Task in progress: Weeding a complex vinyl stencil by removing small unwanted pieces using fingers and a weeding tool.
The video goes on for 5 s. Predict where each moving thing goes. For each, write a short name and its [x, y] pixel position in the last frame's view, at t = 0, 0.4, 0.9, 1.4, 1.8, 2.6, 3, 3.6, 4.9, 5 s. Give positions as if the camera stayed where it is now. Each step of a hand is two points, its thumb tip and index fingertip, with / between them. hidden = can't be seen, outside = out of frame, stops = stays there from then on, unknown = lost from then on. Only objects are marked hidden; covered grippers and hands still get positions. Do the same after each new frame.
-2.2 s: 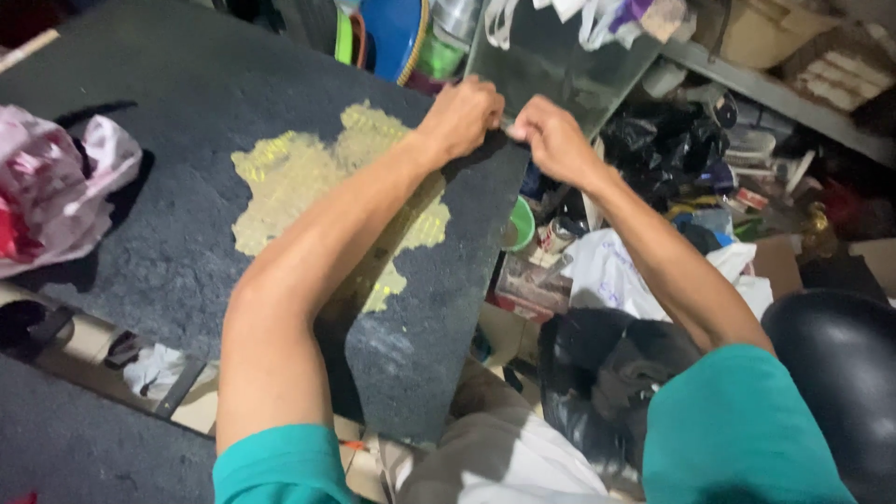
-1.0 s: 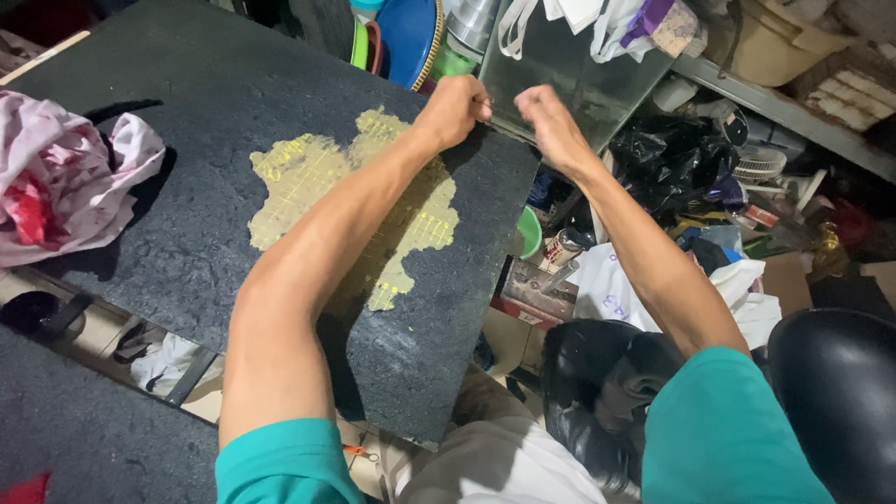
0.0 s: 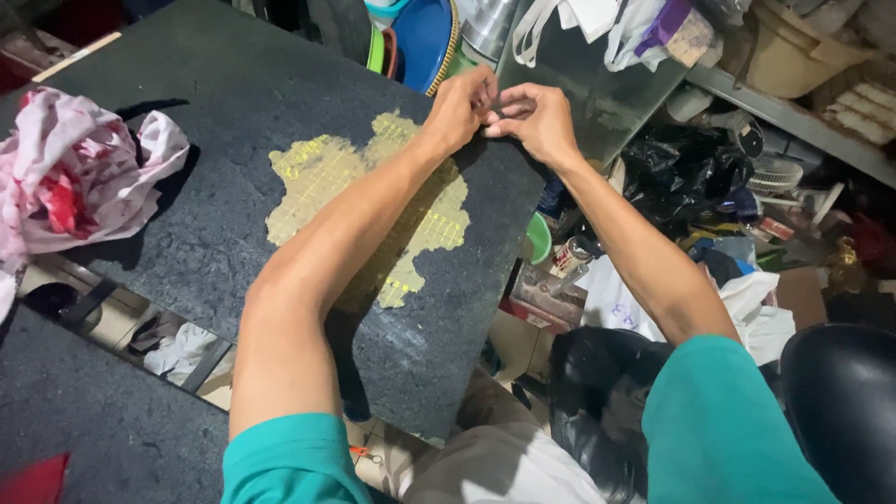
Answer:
small black ball of peeled scraps: [497, 111] hidden hidden hidden hidden hidden hidden [530, 95] hidden hidden
left hand: [488, 107]/[487, 105] [486, 108]/[491, 122] [496, 114]/[485, 107] [499, 105]/[490, 111] [462, 111]/[480, 108] [496, 113]/[481, 123] [483, 118]/[480, 122] [491, 116]/[483, 124] [480, 107]/[479, 112] [471, 99]/[481, 107]
right hand: [484, 123]/[497, 102] [486, 130]/[485, 103] [483, 131]/[492, 121] [486, 118]/[488, 116] [493, 109]/[498, 119] [494, 103]/[484, 115] [501, 94]/[493, 86] [535, 73]/[518, 85] [484, 118]/[485, 126] [480, 118]/[482, 124]

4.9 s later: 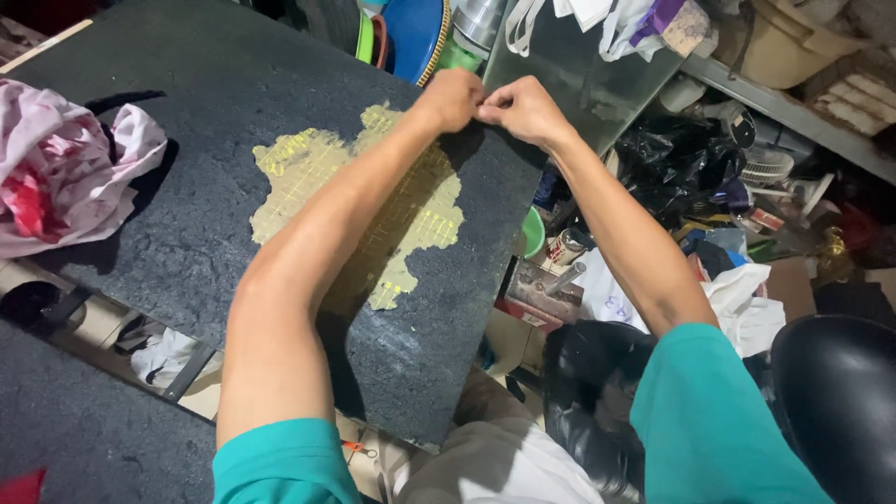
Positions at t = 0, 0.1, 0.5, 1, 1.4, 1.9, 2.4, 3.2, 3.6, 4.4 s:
left hand: [472, 99]/[470, 104] [462, 90]/[473, 99] [447, 89]/[448, 91] [413, 59]/[426, 54] [341, 165]/[330, 143] [335, 178]/[326, 146] [335, 178]/[325, 143] [340, 178]/[329, 147] [335, 179]/[327, 144] [361, 173]/[362, 159]
right hand: [476, 111]/[477, 119] [471, 110]/[474, 117] [489, 116]/[494, 111] [472, 103]/[478, 119] [474, 106]/[473, 114] [461, 97]/[467, 84] [450, 106]/[459, 119] [448, 104]/[454, 114] [433, 86]/[463, 79] [445, 87]/[404, 119]

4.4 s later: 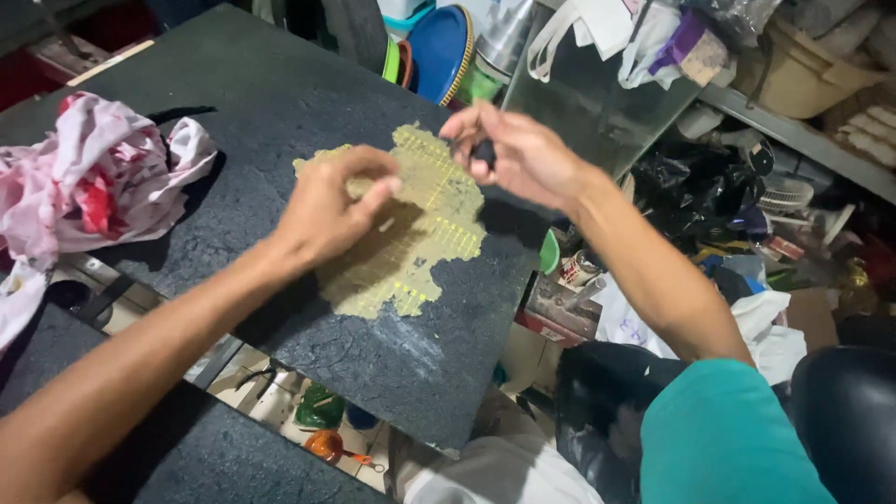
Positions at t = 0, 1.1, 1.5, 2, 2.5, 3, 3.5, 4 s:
small black ball of peeled scraps: [483, 153] [471, 215] [462, 208] [455, 206] [458, 207] [448, 217] [460, 203] [448, 212]
left hand: [400, 183]/[401, 171] [430, 214]/[429, 212] [440, 224]/[446, 211] [436, 224]/[449, 198] [431, 226]/[446, 199] [429, 208]/[436, 215] [439, 219]/[432, 216] [448, 236]/[437, 179]
right hand: [483, 107]/[442, 134] [470, 236]/[445, 186] [467, 209]/[449, 197] [454, 222]/[450, 189] [447, 220]/[442, 191] [447, 225]/[451, 212] [458, 219]/[467, 200] [450, 207]/[441, 196]

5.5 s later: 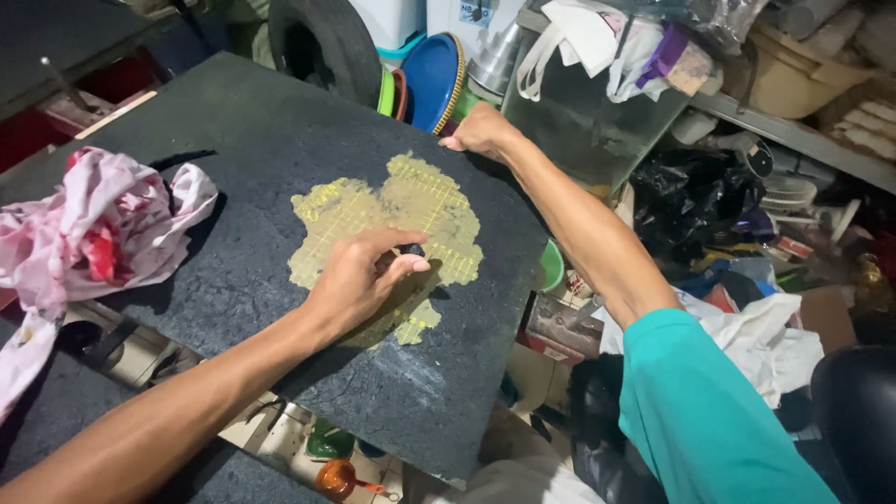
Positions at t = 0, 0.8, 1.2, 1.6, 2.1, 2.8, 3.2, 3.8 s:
right hand: [447, 144]/[466, 137] [448, 147]/[458, 153] [449, 144]/[461, 152] [444, 149]/[470, 146] [433, 115]/[459, 117] [430, 136]/[443, 132] [426, 134]/[441, 132] [436, 131]/[454, 136]

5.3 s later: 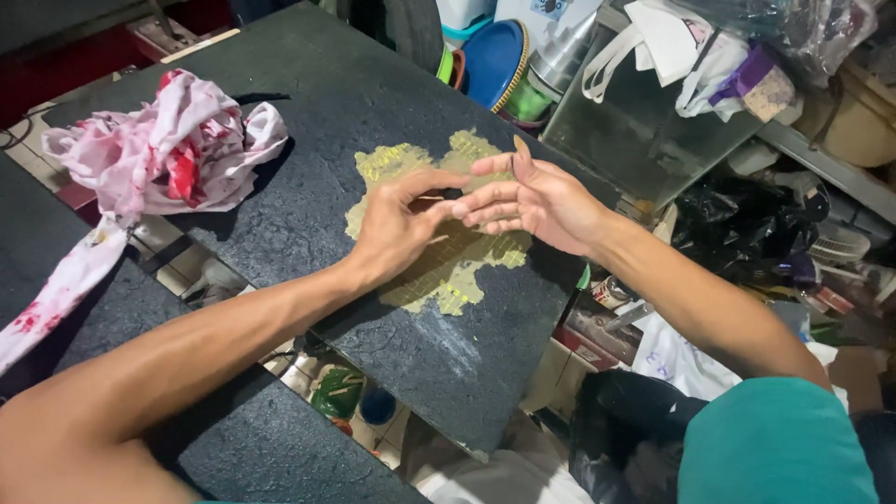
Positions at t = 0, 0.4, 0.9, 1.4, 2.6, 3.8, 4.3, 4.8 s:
left hand: [464, 204]/[468, 174] [449, 186]/[462, 170] [446, 187]/[464, 192] [453, 178]/[464, 168] [476, 199]/[477, 165] [469, 225]/[473, 199] [455, 214]/[472, 184] [468, 207]/[470, 173]
right hand: [517, 151]/[471, 172] [539, 139]/[480, 181] [528, 97]/[535, 121] [464, 206]/[446, 151] [457, 188]/[451, 145] [498, 116]/[501, 127] [506, 123]/[513, 128] [508, 105]/[511, 109]

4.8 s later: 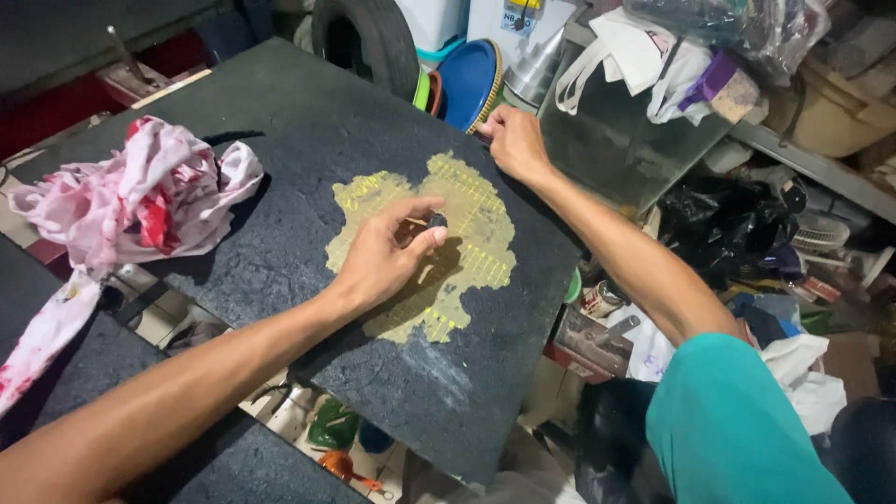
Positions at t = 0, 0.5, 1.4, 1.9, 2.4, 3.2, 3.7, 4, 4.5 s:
left hand: [444, 231]/[444, 197] [441, 236]/[447, 195] [447, 229]/[450, 201] [421, 217]/[445, 198] [434, 226]/[444, 232] [442, 240]/[450, 234] stops
right hand: [480, 123]/[484, 127] [484, 197]/[475, 192] [432, 229]/[419, 187] [485, 140]/[480, 145] [465, 121]/[475, 136] [459, 139]/[467, 139] [447, 126]/[458, 135] [470, 98]/[469, 110] [449, 127]/[460, 132]

